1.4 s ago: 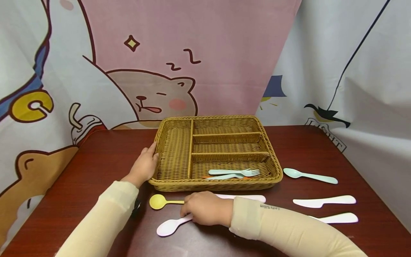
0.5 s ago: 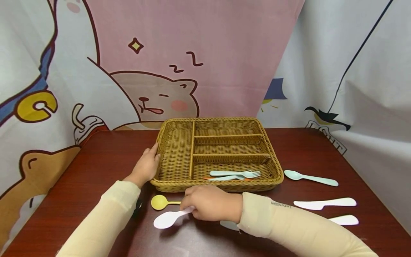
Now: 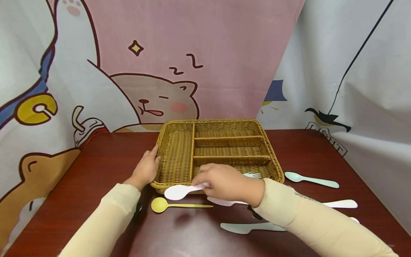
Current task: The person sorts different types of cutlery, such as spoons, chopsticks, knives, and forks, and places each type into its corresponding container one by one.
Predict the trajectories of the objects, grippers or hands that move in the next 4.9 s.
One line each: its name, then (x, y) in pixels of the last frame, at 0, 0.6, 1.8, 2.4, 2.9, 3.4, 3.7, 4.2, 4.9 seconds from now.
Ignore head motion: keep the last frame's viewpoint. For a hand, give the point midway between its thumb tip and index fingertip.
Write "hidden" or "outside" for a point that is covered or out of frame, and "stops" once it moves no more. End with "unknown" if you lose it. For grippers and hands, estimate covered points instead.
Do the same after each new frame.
pink plastic spoon: (193, 188) (209, 159) (228, 124) (227, 126) (227, 127) (225, 129) (223, 130) (222, 132) (221, 136)
right hand: (203, 188) (219, 161) (236, 128) (236, 129) (236, 130) (235, 132) (235, 132) (234, 134) (231, 128)

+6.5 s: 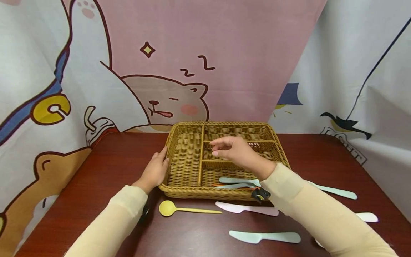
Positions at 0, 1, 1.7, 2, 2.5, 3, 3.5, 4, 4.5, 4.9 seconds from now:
yellow long-handled spoon: (189, 210) (189, 210) (189, 210) (189, 210) (189, 209) (189, 210) (188, 211) (188, 212) (189, 211) (200, 185)
right hand: (216, 149) (200, 187) (195, 206) (194, 209) (194, 213) (194, 215) (198, 215) (198, 217) (199, 215) (211, 190)

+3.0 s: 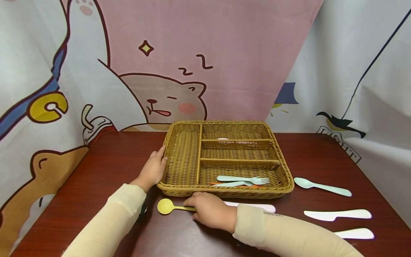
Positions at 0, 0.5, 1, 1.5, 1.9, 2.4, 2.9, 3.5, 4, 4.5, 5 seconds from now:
yellow long-handled spoon: (187, 208) (186, 210) (186, 210) (187, 209) (198, 184) (208, 164) (219, 144) (226, 132) (231, 130) (231, 132) (232, 135)
right hand: (192, 213) (196, 213) (196, 215) (197, 213) (209, 187) (219, 167) (229, 146) (236, 134) (239, 131) (241, 133) (242, 136)

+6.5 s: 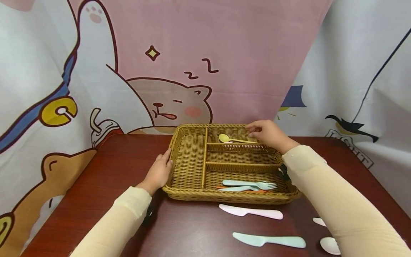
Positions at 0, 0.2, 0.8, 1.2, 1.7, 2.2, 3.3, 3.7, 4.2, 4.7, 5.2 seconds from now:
mint green plastic spoon: (342, 196) (342, 196) (342, 196) (342, 196) (342, 196) (342, 196) (335, 192) (334, 192) (337, 185) (337, 167) (316, 154)
right hand: (252, 132) (256, 133) (279, 142) (294, 150) (311, 162) (327, 179) (346, 197) (345, 196) (346, 191) (343, 171) (320, 157)

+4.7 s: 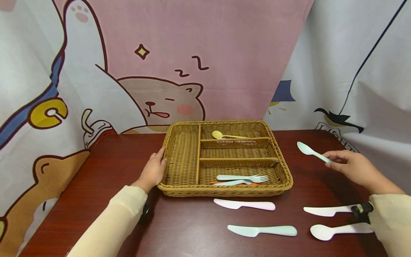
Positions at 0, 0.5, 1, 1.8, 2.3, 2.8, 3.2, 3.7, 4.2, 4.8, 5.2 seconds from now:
mint green plastic spoon: (321, 157) (301, 146) (279, 136) (255, 126) (246, 125) (239, 128) (236, 131) (235, 132) (235, 137) stops
right hand: (331, 162) (309, 149) (288, 140) (265, 129) (256, 128) (250, 130) (248, 133) (247, 134) (248, 136) (247, 134) (251, 129)

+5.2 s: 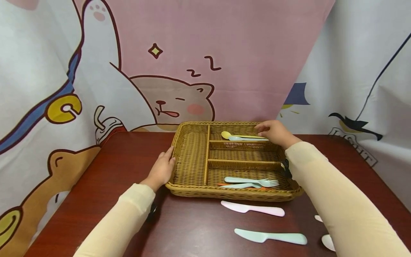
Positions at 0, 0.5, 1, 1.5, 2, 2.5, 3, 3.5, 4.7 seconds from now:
white plastic spoon: (329, 243) (329, 243) (329, 243) (329, 243) (329, 243) (329, 243) (329, 243) (369, 252) (367, 220)
right hand: (262, 131) (278, 132) (297, 146) (317, 169) (334, 198) (349, 220) (358, 236) (363, 243) (360, 216)

